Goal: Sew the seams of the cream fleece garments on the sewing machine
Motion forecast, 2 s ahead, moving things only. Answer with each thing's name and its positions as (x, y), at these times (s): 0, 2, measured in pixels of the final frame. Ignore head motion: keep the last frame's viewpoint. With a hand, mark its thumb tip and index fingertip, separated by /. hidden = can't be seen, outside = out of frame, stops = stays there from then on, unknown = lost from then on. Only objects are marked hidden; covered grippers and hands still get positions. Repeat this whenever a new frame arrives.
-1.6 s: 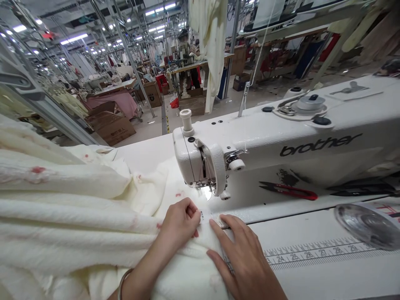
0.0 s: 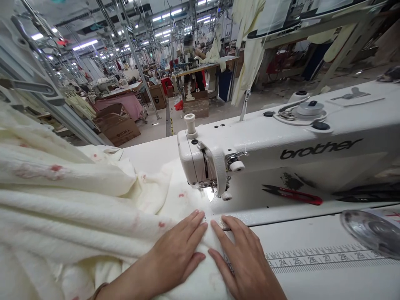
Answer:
cream fleece garment with pink print: (109, 223) (113, 211)
small white label: (206, 219) (203, 199)
left hand: (202, 254)/(208, 226) (196, 231)/(204, 209)

